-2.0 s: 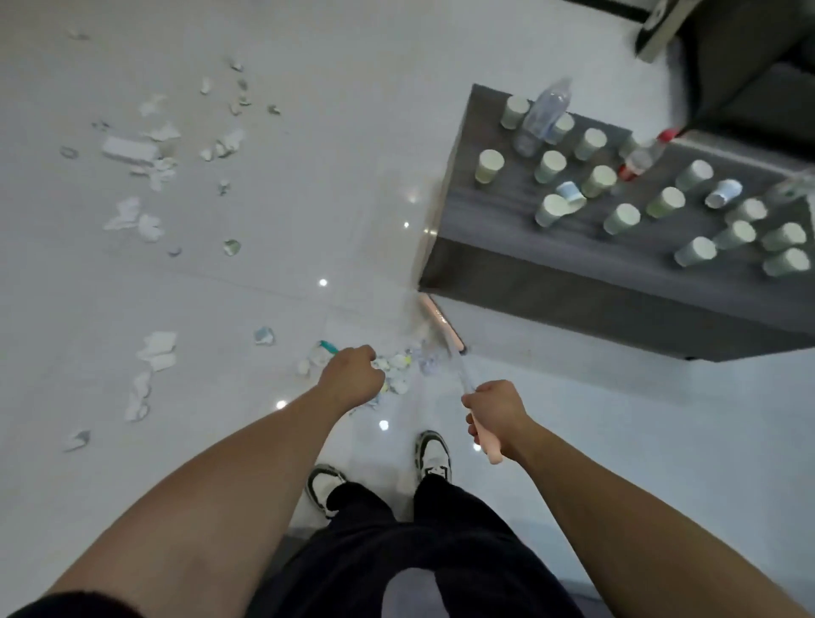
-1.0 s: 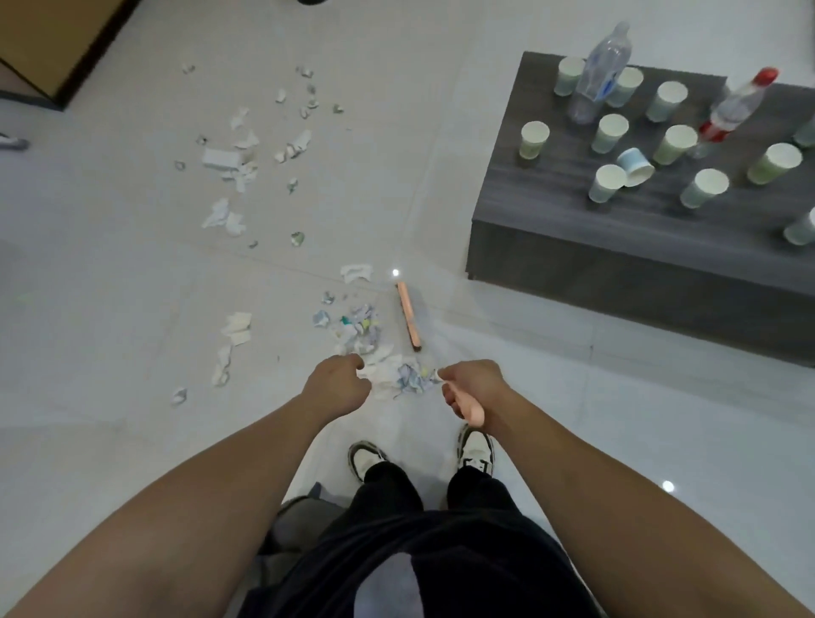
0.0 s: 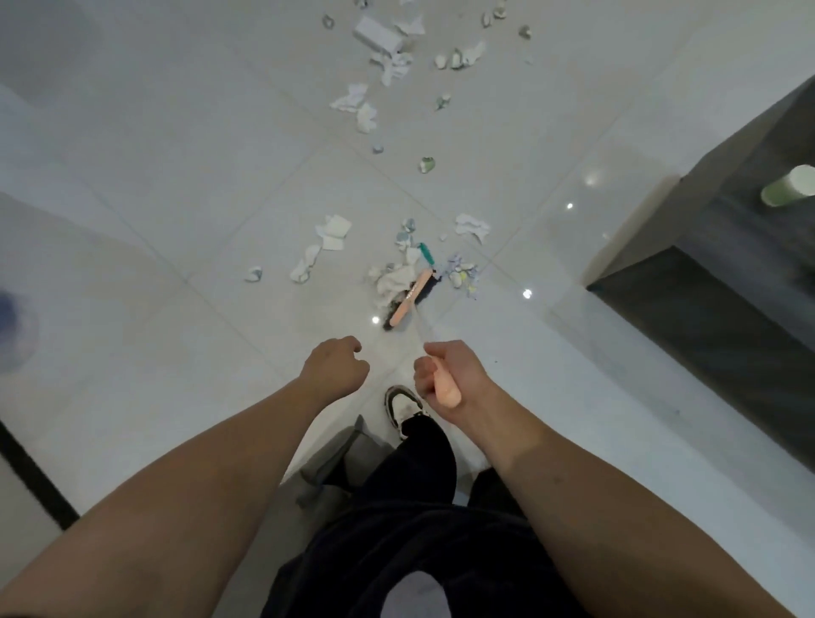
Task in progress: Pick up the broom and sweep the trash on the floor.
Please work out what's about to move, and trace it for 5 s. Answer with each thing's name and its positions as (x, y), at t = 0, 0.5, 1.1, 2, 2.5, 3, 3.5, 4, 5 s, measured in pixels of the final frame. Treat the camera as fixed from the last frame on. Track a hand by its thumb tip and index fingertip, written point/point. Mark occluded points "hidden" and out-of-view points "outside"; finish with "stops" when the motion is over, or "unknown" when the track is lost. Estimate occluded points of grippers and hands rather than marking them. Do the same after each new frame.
peach broom with white shaft: (422, 329) (481, 309) (429, 293) (450, 206) (355, 143) (237, 304) (297, 351) (379, 167) (188, 178)
pile of crumpled paper scraps: (402, 276) (349, 231) (349, 231) (349, 231) (327, 194) (262, 227) (262, 227) (315, 126) (245, 45)
left hand: (359, 361)/(355, 343) (374, 322)/(373, 307) (380, 325)/(380, 310) (348, 260)/(345, 248) (344, 232)/(335, 226) (258, 378)/(247, 374) (276, 404)/(266, 399) (325, 216)/(312, 214) (189, 214)/(184, 214)
right hand: (423, 354)/(431, 355) (455, 344)/(449, 341) (435, 331)/(439, 337) (447, 225)/(450, 218) (377, 161)/(380, 160) (275, 305)/(279, 302) (328, 347)/(333, 346) (408, 164)/(412, 166) (220, 170)/(225, 176)

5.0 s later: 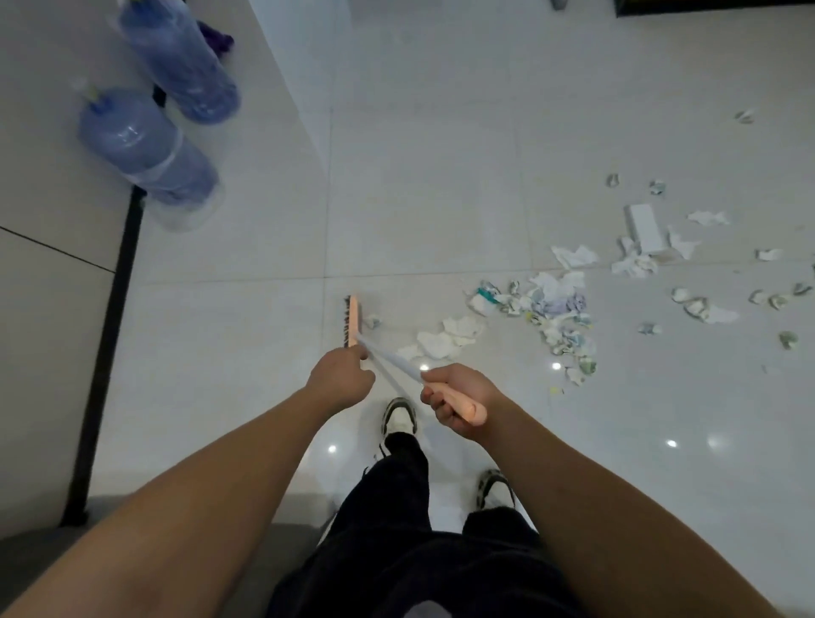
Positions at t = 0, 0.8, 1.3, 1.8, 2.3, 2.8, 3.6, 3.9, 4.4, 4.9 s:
peach broom with white shaft: (393, 361) (465, 296) (393, 266) (586, 261) (643, 204) (570, 117) (579, 192) (500, 262) (525, 295) (682, 145)
pile of crumpled paper scraps: (541, 310) (511, 258) (512, 248) (584, 261) (613, 253) (596, 264) (596, 264) (596, 264) (596, 264) (618, 242)
left hand: (367, 369)/(365, 350) (394, 305)/(398, 293) (352, 272)/(350, 261) (509, 241)/(506, 229) (526, 184)/(522, 176) (529, 122)/(529, 124) (544, 176)/(557, 186) (497, 203)/(512, 220) (561, 173)/(574, 190) (639, 124)/(647, 139)
right hand: (423, 378)/(422, 385) (472, 331)/(474, 335) (412, 284)/(414, 290) (607, 281)/(607, 285) (634, 236)/(644, 233) (591, 136)/(590, 146) (541, 215)/(548, 228) (447, 254)/(441, 285) (504, 273)/(504, 281) (654, 150)/(658, 148)

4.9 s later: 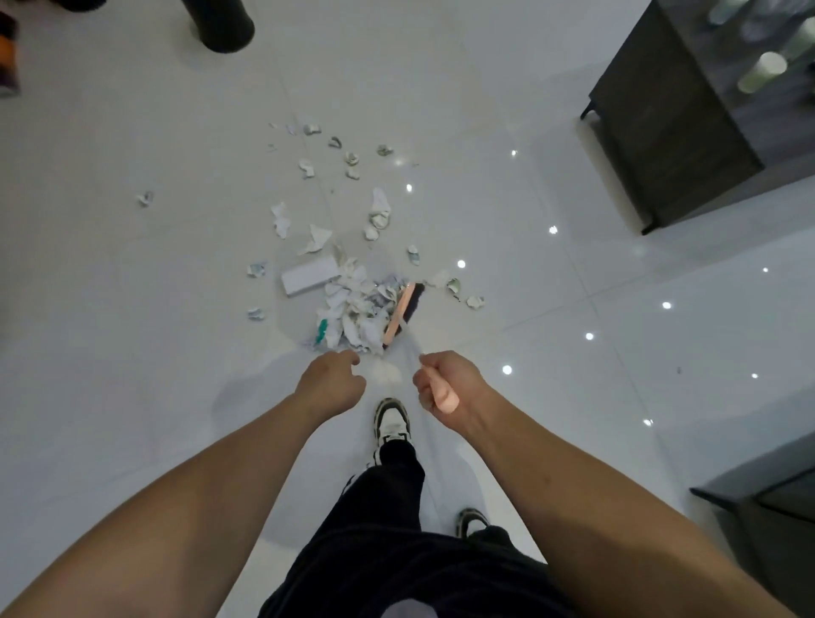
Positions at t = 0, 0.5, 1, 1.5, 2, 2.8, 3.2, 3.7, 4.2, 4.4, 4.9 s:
peach broom with white shaft: (413, 339) (441, 278) (455, 244) (400, 186) (303, 342) (351, 267) (412, 105) (497, 4) outside outside outside
pile of crumpled paper scraps: (358, 307) (324, 269) (324, 269) (332, 240) (299, 269) (325, 226) (306, 249) stops
left hand: (356, 376)/(355, 355) (349, 331)/(347, 316) (358, 281)/(353, 271) (389, 263)/(379, 253) (301, 381)/(286, 374) (327, 326)/(313, 320) (395, 148)/(380, 147) (445, 72)/(434, 75) (365, 2)/(359, 12) outside/(335, 10) (294, 15)/(285, 30)
right hand: (423, 367)/(428, 366) (430, 315)/(430, 314) (447, 269)/(449, 266) (420, 222)/(424, 217) (340, 333)/(345, 332) (392, 270)/(397, 266) (452, 108)/(449, 119) (516, 38)/(518, 22) outside outside outside

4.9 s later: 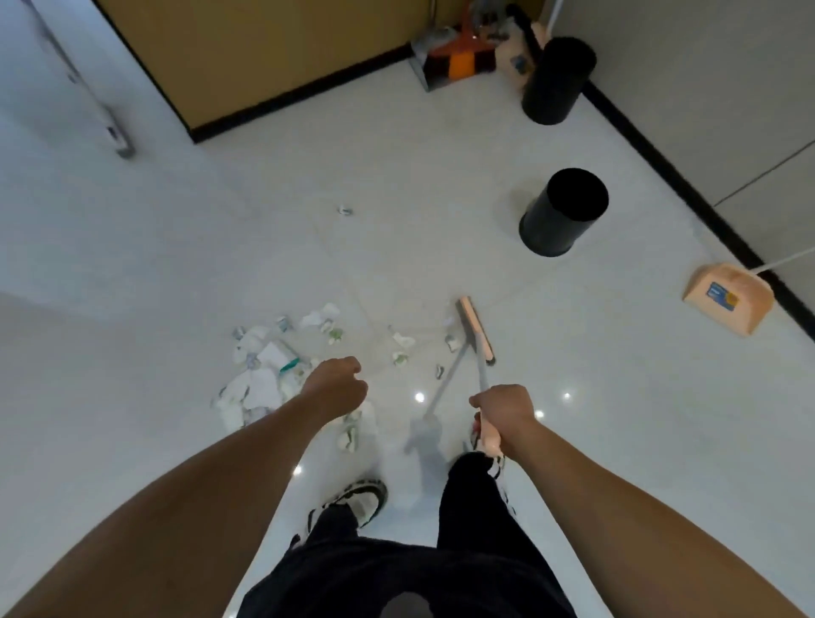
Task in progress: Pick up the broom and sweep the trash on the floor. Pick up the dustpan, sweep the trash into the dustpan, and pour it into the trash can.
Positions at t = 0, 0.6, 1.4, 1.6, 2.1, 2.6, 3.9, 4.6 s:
peach broom with white shaft: (481, 367) (477, 342) (379, 222) (384, 153) (354, 125) (368, 159) (790, 245) outside
left hand: (358, 381)/(357, 367) (413, 376)/(400, 363) (339, 260)/(331, 256) (329, 212)/(321, 210) (347, 203)/(331, 216) (425, 231)/(406, 253) outside outside
right hand: (473, 406)/(475, 408) (509, 372)/(513, 372) (419, 232)/(421, 234) (407, 180)/(411, 170) (390, 134)/(389, 137) (398, 142)/(393, 134) (759, 236)/(742, 242) outside

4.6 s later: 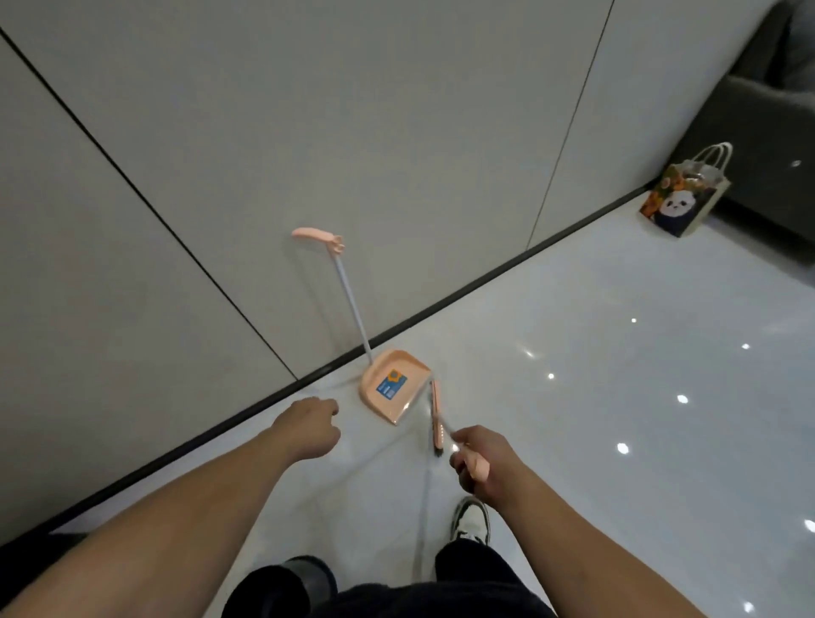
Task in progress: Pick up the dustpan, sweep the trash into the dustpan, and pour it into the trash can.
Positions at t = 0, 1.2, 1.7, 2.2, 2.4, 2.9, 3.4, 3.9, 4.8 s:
peach broom with white shaft: (447, 433) (402, 269) (395, 262) (411, 273) (452, 298) (678, 510) outside outside hidden
peach long-handled dustpan: (390, 380) (365, 278) (357, 270) (366, 278) (399, 282) (623, 411) outside outside outside
left hand: (333, 425)/(333, 405) (330, 255)/(331, 251) (337, 249)/(338, 249) (357, 249)/(361, 251) (404, 250)/(410, 254) (658, 379)/(660, 387) outside outside unknown
right hand: (457, 442)/(455, 441) (404, 276)/(404, 275) (389, 272)/(390, 274) (412, 283)/(412, 282) (454, 308)/(454, 308) (668, 535)/(659, 536) outside outside outside

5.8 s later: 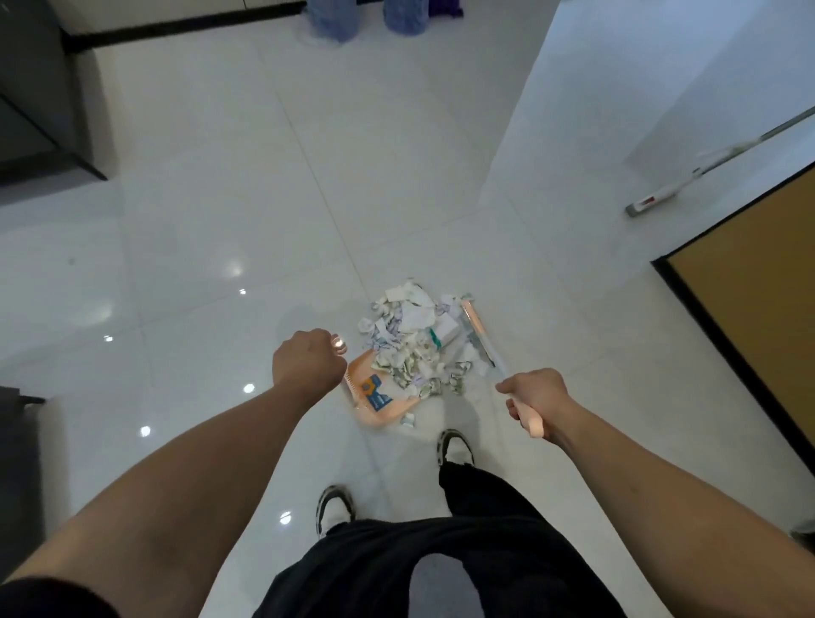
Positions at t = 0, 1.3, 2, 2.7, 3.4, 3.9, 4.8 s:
peach broom with white shaft: (494, 357) (445, 347) (433, 391) (441, 291) (431, 378) outside outside
peach long-handled dustpan: (376, 389) (386, 368) (377, 398) (358, 323) (323, 338) (552, 575) outside
pile of crumpled paper scraps: (415, 342) (415, 340) (410, 380) (373, 315) (339, 335) (576, 587) outside
left hand: (330, 360)/(324, 357) (342, 360)/(339, 353) (326, 386)/(323, 383) (289, 315)/(285, 314) (260, 285)/(259, 287) (502, 460)/(491, 454) outside
right hand: (499, 392)/(508, 393) (479, 381)/(483, 371) (476, 414)/(467, 401) (480, 307)/(483, 307) (436, 450)/(462, 441) outside outside

